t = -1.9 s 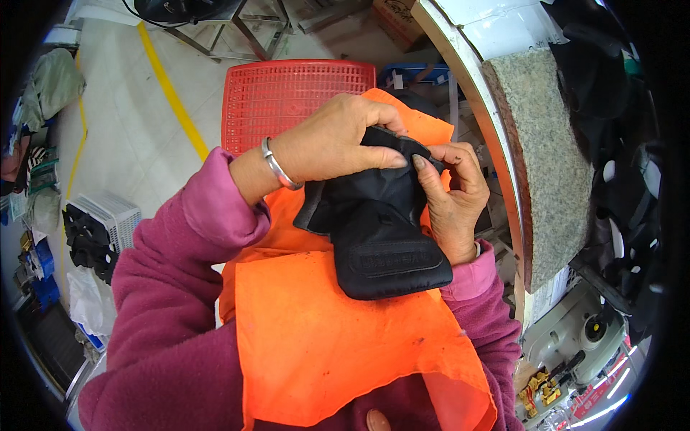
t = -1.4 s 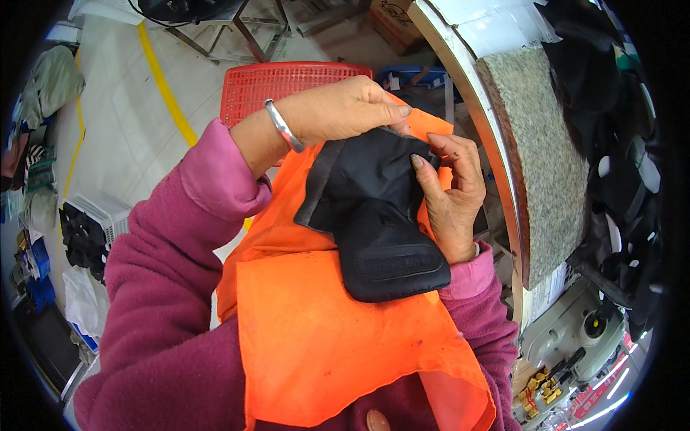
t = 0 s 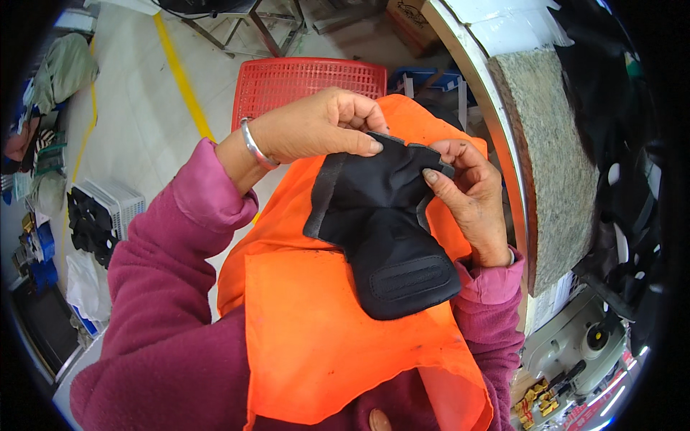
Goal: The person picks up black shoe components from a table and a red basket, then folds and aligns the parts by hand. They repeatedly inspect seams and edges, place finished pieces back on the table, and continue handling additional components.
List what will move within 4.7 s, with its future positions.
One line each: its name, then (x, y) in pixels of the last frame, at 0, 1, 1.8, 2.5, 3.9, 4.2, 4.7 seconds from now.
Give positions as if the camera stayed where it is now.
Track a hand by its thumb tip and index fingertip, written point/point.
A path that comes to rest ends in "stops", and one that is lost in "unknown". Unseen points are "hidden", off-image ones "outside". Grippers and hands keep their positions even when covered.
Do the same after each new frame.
black shoe upper with padded tongue: (383, 218) (385, 212) (390, 215) (382, 220) (368, 231) (381, 229) (388, 213)
left hand: (376, 151)/(384, 144) (399, 151)/(396, 143) (408, 160)/(413, 141) (411, 152)/(400, 152) (416, 157)/(396, 151) (422, 152)/(412, 146) (395, 167)/(359, 156)
right hand: (427, 171)/(432, 147) (431, 180)/(433, 171) (432, 164)/(438, 147) (429, 165)/(435, 160) (400, 234)/(395, 223) (422, 204)/(425, 194) (441, 169)/(458, 163)

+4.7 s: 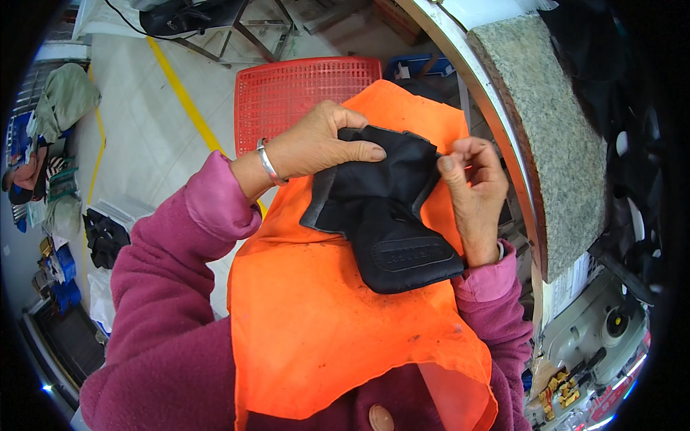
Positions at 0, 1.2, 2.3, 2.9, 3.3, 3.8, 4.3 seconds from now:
black shoe upper with padded tongue: (382, 207) (377, 184) (393, 184) (400, 180) (353, 204) (372, 204) (381, 198)
left hand: (383, 159)/(347, 152) (388, 132)/(370, 130) (422, 166)/(412, 79) (418, 149)/(415, 75) unknown
right hand: (432, 156)/(451, 147) (413, 159)/(410, 158) (415, 146)/(414, 169) (449, 134)/(443, 130) (342, 149)/(355, 88) (361, 170)/(390, 97) (393, 169)/(398, 114)

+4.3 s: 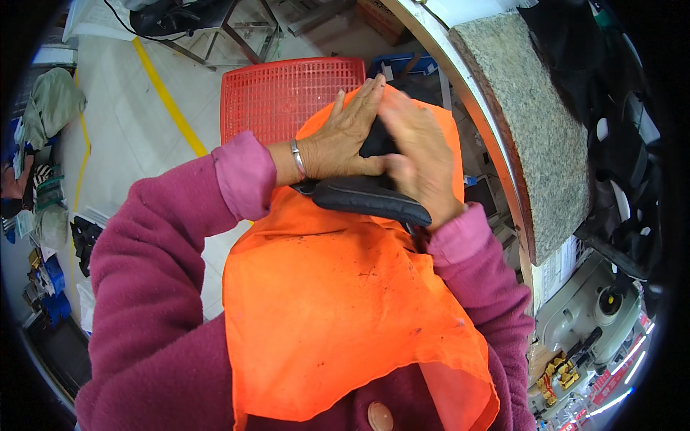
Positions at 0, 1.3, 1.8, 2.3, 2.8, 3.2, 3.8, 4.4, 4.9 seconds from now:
black shoe upper with padded tongue: (370, 189) (483, 307) hidden hidden hidden hidden hidden hidden hidden
black shoe upper with white patch and grey lining: hidden hidden hidden (656, 244) hidden hidden hidden hidden (585, 120)
black shoe upper with white patch: hidden hidden hidden hidden hidden hidden hidden (656, 266) (643, 283)
left hand: (386, 170)/(379, 83) (464, 166)/(457, 168) (462, 162)/(458, 164) (449, 142)/(444, 146) (548, 119)/(540, 122) unknown
right hand: (381, 159)/(384, 107) (503, 316)/(507, 309) (637, 293)/(638, 295) unknown

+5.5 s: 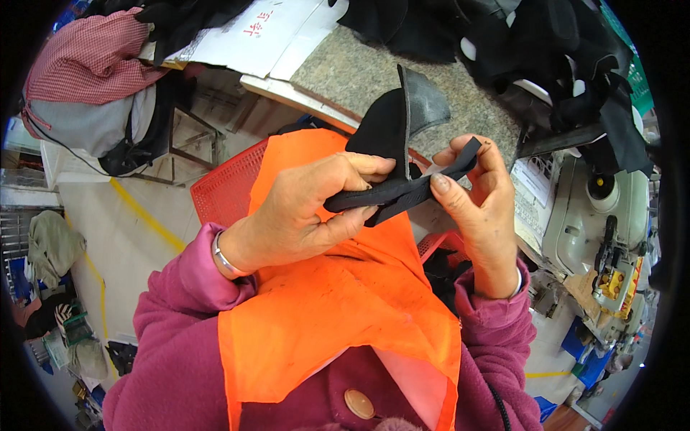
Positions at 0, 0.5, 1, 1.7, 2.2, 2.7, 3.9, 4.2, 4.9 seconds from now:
black shoe upper with white patch and grey lining: (395, 156) (380, 181) (378, 209) (355, 229) (355, 230) (356, 227) stops
left hand: (366, 211)/(365, 189) (353, 215)/(351, 202) (358, 233)/(358, 205) (336, 226)/(340, 219) (338, 221)/(339, 218) (336, 223)/(340, 216) (339, 208)/(348, 196) (340, 208)/(348, 195) (345, 200)/(350, 194)
right hand: (438, 175)/(455, 140) (406, 208)/(418, 173) (384, 219)/(389, 211) (353, 209)/(357, 203) (349, 205)/(352, 196) (356, 199)/(358, 189) (363, 188)/(364, 181) stops

